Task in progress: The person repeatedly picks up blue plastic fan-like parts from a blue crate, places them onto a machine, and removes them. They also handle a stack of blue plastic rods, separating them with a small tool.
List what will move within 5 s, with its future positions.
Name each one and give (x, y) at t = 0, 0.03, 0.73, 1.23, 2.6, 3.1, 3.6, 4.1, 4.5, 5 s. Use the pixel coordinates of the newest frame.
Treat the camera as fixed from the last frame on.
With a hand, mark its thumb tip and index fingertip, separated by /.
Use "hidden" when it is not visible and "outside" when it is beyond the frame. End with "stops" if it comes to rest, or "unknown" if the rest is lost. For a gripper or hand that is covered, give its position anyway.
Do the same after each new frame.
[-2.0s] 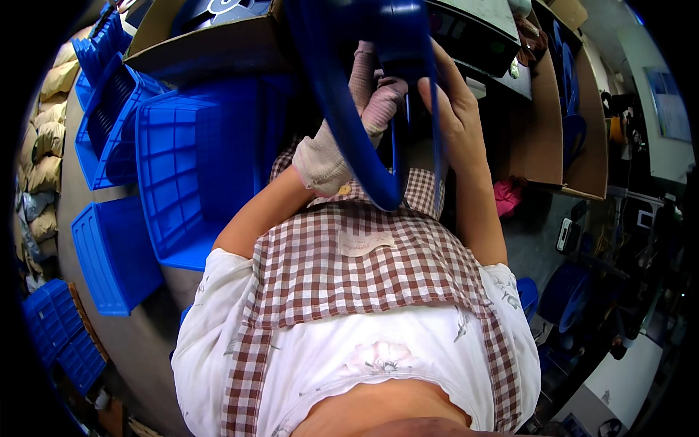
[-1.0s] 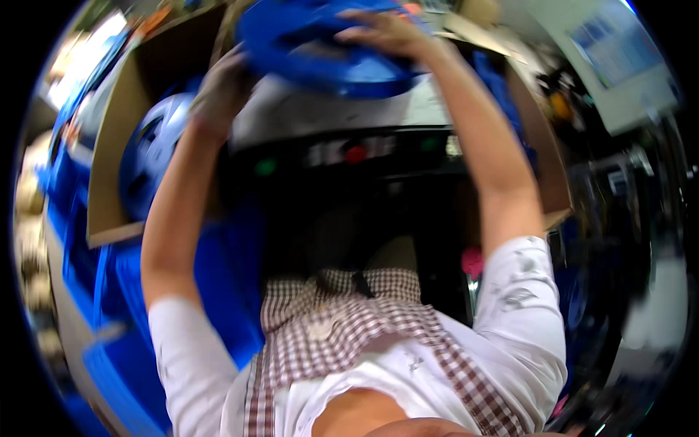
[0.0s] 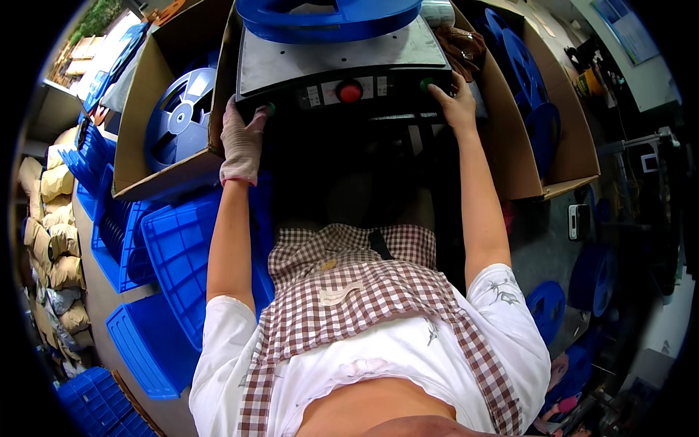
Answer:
blue plastic double-flange reel: (328, 13) (328, 13) (328, 13) (328, 13) (164, 286) (267, 275) hidden hidden hidden hidden
blue three-spoke reel half: hidden hidden hidden (507, 88) (595, 131) (553, 118) (370, 139) (384, 159) (497, 160) (521, 166)
left hand: (265, 111)/(238, 97) (265, 111)/(240, 96) (313, 139)/(324, 117) (356, 243)/(391, 214) (127, 278)/(121, 262) (261, 280)/(261, 276) (235, 189)/(284, 170) (384, 241)/(387, 207) (235, 120)/(218, 103) (173, 134)/(156, 132)
right hand: (427, 87)/(445, 73) (427, 87)/(446, 74) (460, 137)/(455, 127) (521, 70)/(522, 66) (627, 226)/(605, 235) (607, 217)/(583, 231) (420, 249)/(414, 185) (430, 208)/(424, 149) (503, 181)/(474, 160) (539, 196)/(509, 162)

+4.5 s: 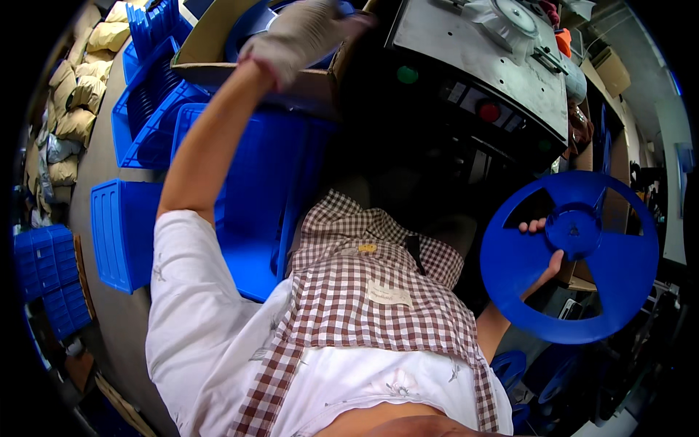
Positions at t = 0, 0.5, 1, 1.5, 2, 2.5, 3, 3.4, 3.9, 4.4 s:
blue three-spoke reel half: (572, 234) (582, 248) (549, 149) (518, 148) (521, 146) (541, 88) (508, 17) (516, 24) (541, 17) (541, 17)
blue three-spoke reel half: (260, 26) (288, 23) (405, 85) (435, 119) (450, 120) (494, 95) (493, 32) (496, 40) (472, 19) (472, 19)
blue three-spoke reel half: hidden hidden hidden hidden hidden hidden hidden hidden (602, 167) (612, 156)
left hand: (368, 46)/(355, 20) (267, 27)/(249, 17) (414, 105)/(401, 53) (457, 152)/(460, 147) (471, 155)/(476, 127) (454, 56)/(481, 40) outside outside (358, 66)/(355, 34) (340, 63)/(331, 44)
right hand: (560, 252)/(546, 220) (577, 280)/(568, 238) (524, 168)/(519, 131) (485, 146)/(495, 113) (485, 152)/(497, 115) (540, 116)/(549, 67) (511, 6)/outside (533, 21)/(542, 6) (527, 121)/(554, 112) (613, 139)/(622, 143)

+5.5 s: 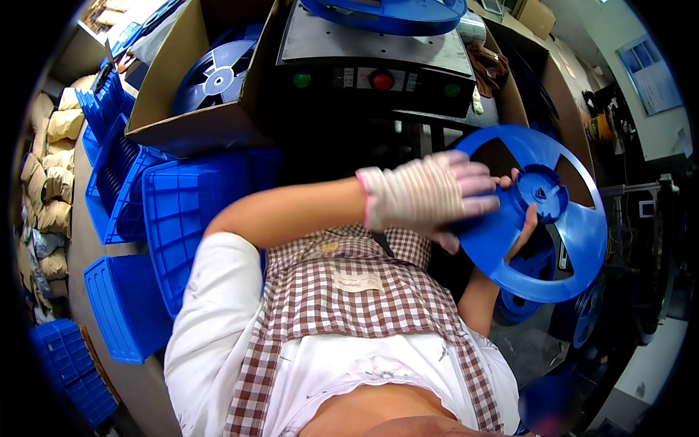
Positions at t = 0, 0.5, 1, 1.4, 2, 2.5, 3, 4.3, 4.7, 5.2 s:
blue three-spoke reel half: (382, 5) (362, 6) (131, 179) (222, 225) (234, 233) hidden hidden hidden hidden hidden
blue three-spoke reel half: (382, 20) (362, 16) (151, 189) (231, 229) (239, 234) hidden hidden hidden hidden hidden
blue three-spoke reel half: (538, 196) (550, 216) (569, 226) (568, 214) (580, 231) (582, 249) (543, 134) (460, 144) (395, 142) (406, 136)
blue three-spoke reel half: (218, 81) (218, 81) (218, 81) (218, 81) (218, 81) (225, 32) (182, 16) (401, 129) (339, 125) (344, 127)
left hand: (458, 224)/(495, 196) outside (81, 167)/(83, 141) (211, 218)/(209, 213) (202, 55)/(210, 43) (231, 46)/(213, 47) (187, 20)/(167, 17) (395, 157)/(362, 93) (385, 140)/(353, 91) (386, 144)/(372, 94)
right hand: (536, 207)/(516, 171) (534, 242)/(519, 221) (533, 250)/(511, 221) (545, 247)/(515, 212) (579, 275)/(554, 218) (574, 258)/(555, 227) (532, 152)/(565, 149) (420, 127)/(423, 102) (404, 129)/(410, 95) (406, 136)/(411, 101)

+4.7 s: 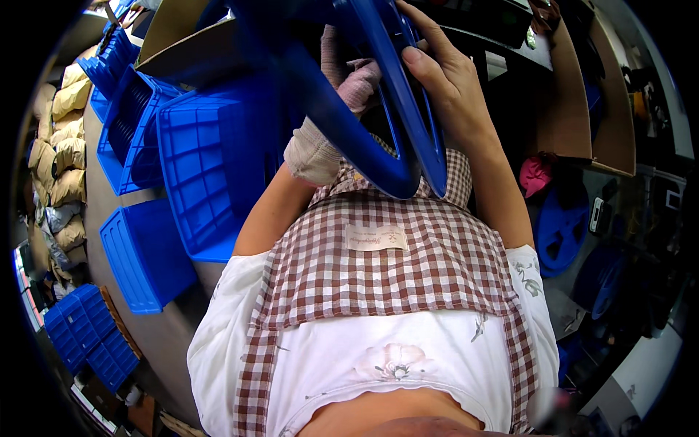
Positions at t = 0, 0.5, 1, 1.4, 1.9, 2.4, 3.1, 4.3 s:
blue three-spoke reel half: (402, 66) (418, 56) outside hidden hidden hidden (234, 225) (234, 225)
blue three-spoke reel half: (333, 60) (338, 61) (365, 21) outside outside outside (245, 222) (245, 222)
left hand: (387, 66)/(337, 20) (390, 70)/(358, 17) (382, 2)/outside unknown
right hand: (402, 48)/(405, 8) (407, 56)/(409, 15) (457, 44)/outside unknown

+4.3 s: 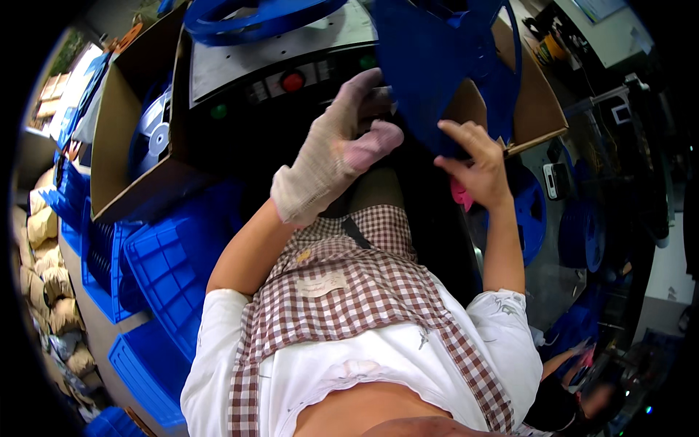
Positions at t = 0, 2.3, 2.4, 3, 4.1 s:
blue three-spoke reel half: (453, 55) (545, 164) (549, 169) (539, 163) (383, 103)
blue three-spoke reel half: (158, 138) (158, 138) (158, 138) (127, 78) (300, 115)
left hand: (395, 130)/(382, 92) (116, 116)/(118, 104) (128, 106)/(128, 90) (130, 90)/(117, 67) (333, 129)/(341, 116)
right hand: (442, 159)/(445, 120) (560, 207)/(520, 170) (562, 211)/(522, 174) (546, 206)/(514, 167) (359, 111)/(361, 71)

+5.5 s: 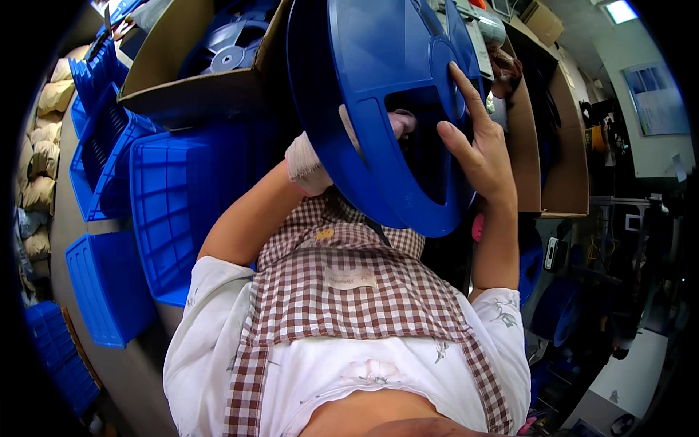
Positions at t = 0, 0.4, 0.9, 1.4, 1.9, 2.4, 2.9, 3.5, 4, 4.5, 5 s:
blue three-spoke reel half: (426, 82) outside outside outside outside outside outside outside outside outside (141, 191)
blue three-spoke reel half: (360, 98) (442, 9) (449, 2) outside outside outside outside outside outside outside (159, 197)
blue three-spoke reel half: hidden hidden hidden hidden (573, 136) (573, 136) (582, 147) (478, 110) (497, 173) (505, 213) (403, 247)
left hand: (393, 136)/(400, 104) outside outside (322, 58)/(302, 25) (281, 43)/(273, 32) (245, 60)/(232, 47) (246, 67)/(238, 54) (385, 76)/(401, 85) (429, 251)/(458, 240) outside (99, 167)/(103, 155)
right hand: (438, 129)/(456, 68) outside outside (490, 98)/(509, 90) (489, 73)/(505, 61) (535, 149)/(538, 142) (570, 149)/(571, 154) (462, 211)/(487, 202) (495, 192)/(457, 176) (522, 237)/(488, 196) (548, 237)/(503, 197)

